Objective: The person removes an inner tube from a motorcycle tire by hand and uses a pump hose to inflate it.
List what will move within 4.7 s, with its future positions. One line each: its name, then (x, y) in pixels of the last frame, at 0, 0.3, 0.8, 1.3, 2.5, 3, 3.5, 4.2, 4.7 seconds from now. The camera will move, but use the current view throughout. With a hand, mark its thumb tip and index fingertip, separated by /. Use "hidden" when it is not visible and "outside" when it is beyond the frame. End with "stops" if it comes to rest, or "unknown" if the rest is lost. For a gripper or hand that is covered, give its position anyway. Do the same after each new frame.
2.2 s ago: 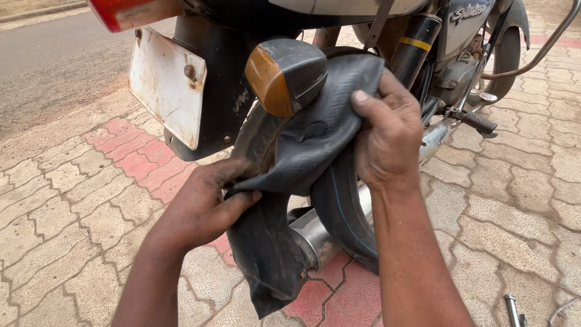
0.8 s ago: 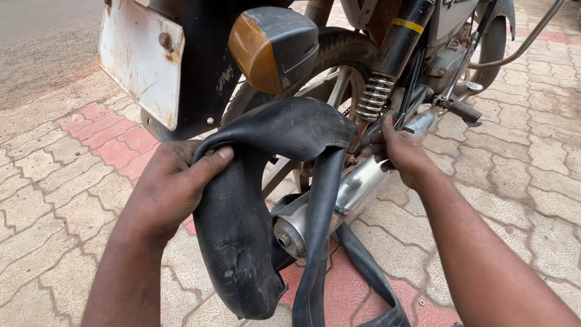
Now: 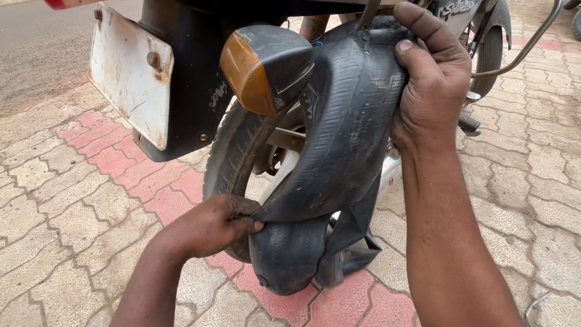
worn black inner tube: (331, 159) (339, 172) (246, 218) (225, 210) (296, 200) stops
black inner tube with blue stripe: (352, 227) (352, 227) (385, 195) (413, 212) (344, 187) (311, 182) (326, 194) (303, 204) (361, 235)
left hand: (260, 229)/(262, 220) (314, 174)/(288, 147) (199, 140)/(216, 144) (180, 157)/(191, 159) (327, 127)/(332, 119) (315, 106)/(321, 122) (351, 187)/(314, 158) (343, 110)/(318, 99) (350, 199)/(343, 167)
right hand: (406, 52)/(408, 20) (380, 64)/(374, 32) (364, 169)/(364, 163) (416, 180)/(426, 165) (377, 127)/(372, 118) (372, 143)/(376, 126) (437, 160)/(443, 159) (412, 246)/(409, 243) (413, 193)/(416, 188)

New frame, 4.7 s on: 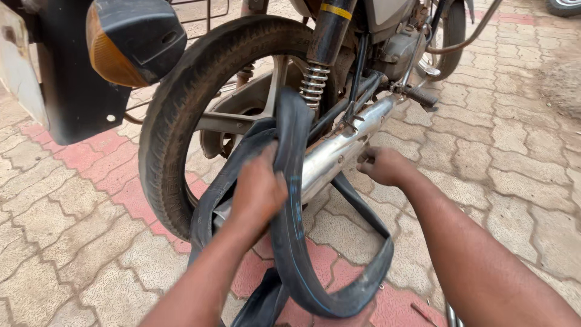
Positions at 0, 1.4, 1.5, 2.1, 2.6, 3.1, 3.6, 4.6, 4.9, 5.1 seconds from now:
black inner tube with blue stripe: (290, 209) (279, 185) (279, 185) (279, 185) (274, 214) (257, 201) (253, 208) (283, 208) (290, 204) (291, 202)
small red-handled valve tool: hidden hidden hidden hidden hidden (315, 244) (280, 111) (350, 188) (353, 187) (343, 191)
left hand: (278, 175)/(272, 144) (380, 220)/(374, 198) (382, 222)/(374, 201) (323, 191)/(315, 162) (265, 174)/(245, 134) (253, 115)/(243, 99) (263, 216)/(253, 203) (296, 226)/(298, 218) (304, 214)/(309, 212) (306, 217)/(309, 212)
right hand: (357, 168)/(362, 163) (437, 287)/(435, 285) (427, 287)/(433, 286) (427, 290)/(425, 294) (368, 250)/(369, 253) (320, 257)/(315, 258) (268, 121)/(258, 123) (336, 199)/(344, 201) (343, 198)/(341, 185) (333, 200)/(332, 191)

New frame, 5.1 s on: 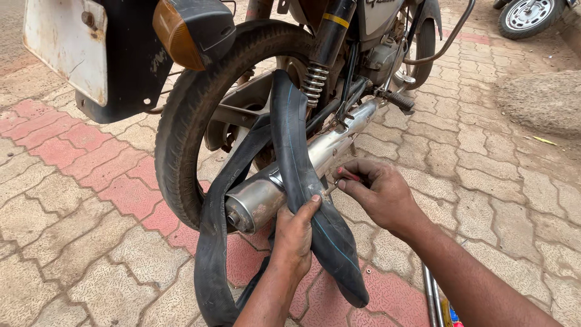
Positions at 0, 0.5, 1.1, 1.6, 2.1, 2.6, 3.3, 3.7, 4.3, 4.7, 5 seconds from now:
black inner tube with blue stripe: (302, 186) (299, 187) (300, 188) (299, 188) (294, 173) (274, 172) (263, 167) (262, 169) (265, 170) (268, 173) (278, 171)
small red-handled valve tool: (348, 175) (341, 171) (347, 165) (344, 168) (345, 139) (317, 140) (313, 149) (297, 157) (307, 156) (333, 147) (399, 208)
left hand: (316, 197)/(317, 196) (312, 198)/(315, 197) (311, 199)/(315, 199) (310, 200)/(313, 200) (306, 182)/(312, 182) (280, 175)/(286, 174) (282, 167)/(276, 159) (283, 169)/(275, 160) (285, 173)/(279, 163) (287, 174)/(280, 164) (300, 174)/(295, 169)
right hand: (340, 183)/(338, 176) (339, 181)/(339, 172) (352, 169)/(352, 148) (346, 173)/(347, 152) (336, 148)/(339, 114) (306, 147)/(310, 140) (299, 153)/(306, 151) (303, 151)/(303, 148) (299, 163)/(304, 157) (322, 150)/(323, 152) (402, 205)/(399, 201)

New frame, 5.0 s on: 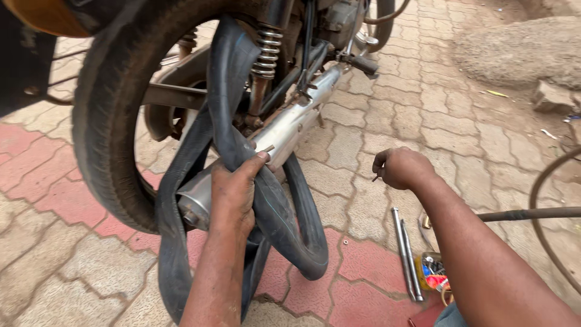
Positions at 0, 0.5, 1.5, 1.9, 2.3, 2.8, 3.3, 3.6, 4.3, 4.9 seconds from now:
black inner tube with blue stripe: (241, 154) (257, 144) (277, 142) (276, 141) (271, 144) (269, 148) (256, 152) (251, 156) (238, 160) (332, 156)
air hose with brass nozzle: (513, 215) (571, 258) (508, 241) (510, 270) (366, 214) (360, 222) (350, 225) (342, 228) (333, 219) (452, 207)
left hand: (266, 155)/(260, 150) (292, 151)/(282, 145) (312, 148)/(303, 142) (307, 148)/(298, 141) (298, 150)/(292, 142) (299, 155)/(294, 147) (285, 158)/(281, 149) (279, 163)/(272, 153) (260, 168)/(251, 158) (236, 138)/(176, 111)
right hand: (379, 174)/(376, 171) (438, 274)/(435, 245) (335, 139)/(342, 114) (326, 121)/(336, 114) (331, 115)/(315, 126) (318, 127)/(306, 140) (304, 125)/(291, 141) (295, 129)/(283, 144) (282, 124)/(270, 140) (339, 140)/(345, 131)

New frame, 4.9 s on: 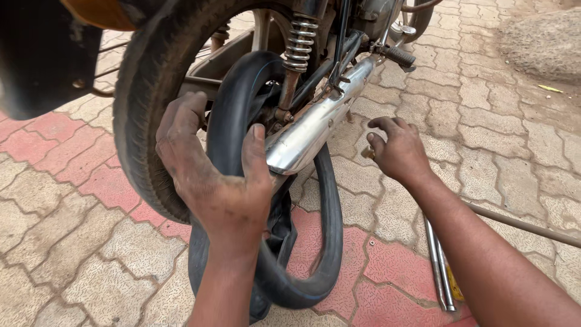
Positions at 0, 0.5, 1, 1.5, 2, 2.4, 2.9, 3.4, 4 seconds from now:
air hose with brass nozzle: (495, 216) (443, 157) (443, 157) (443, 157) (443, 157) (443, 157) hidden hidden hidden
left hand: (258, 133)/(196, 104) (363, 185)/(358, 168) (363, 191)/(353, 175) (364, 184)/(358, 174) (513, 96)/(508, 81) (492, 18)/(470, 29) outside outside outside
right hand: (366, 136)/(372, 126) (373, 152)/(374, 153) (431, 248)/(428, 238) (374, 250)/(367, 245) (494, 125)/(454, 131) outside outside outside outside

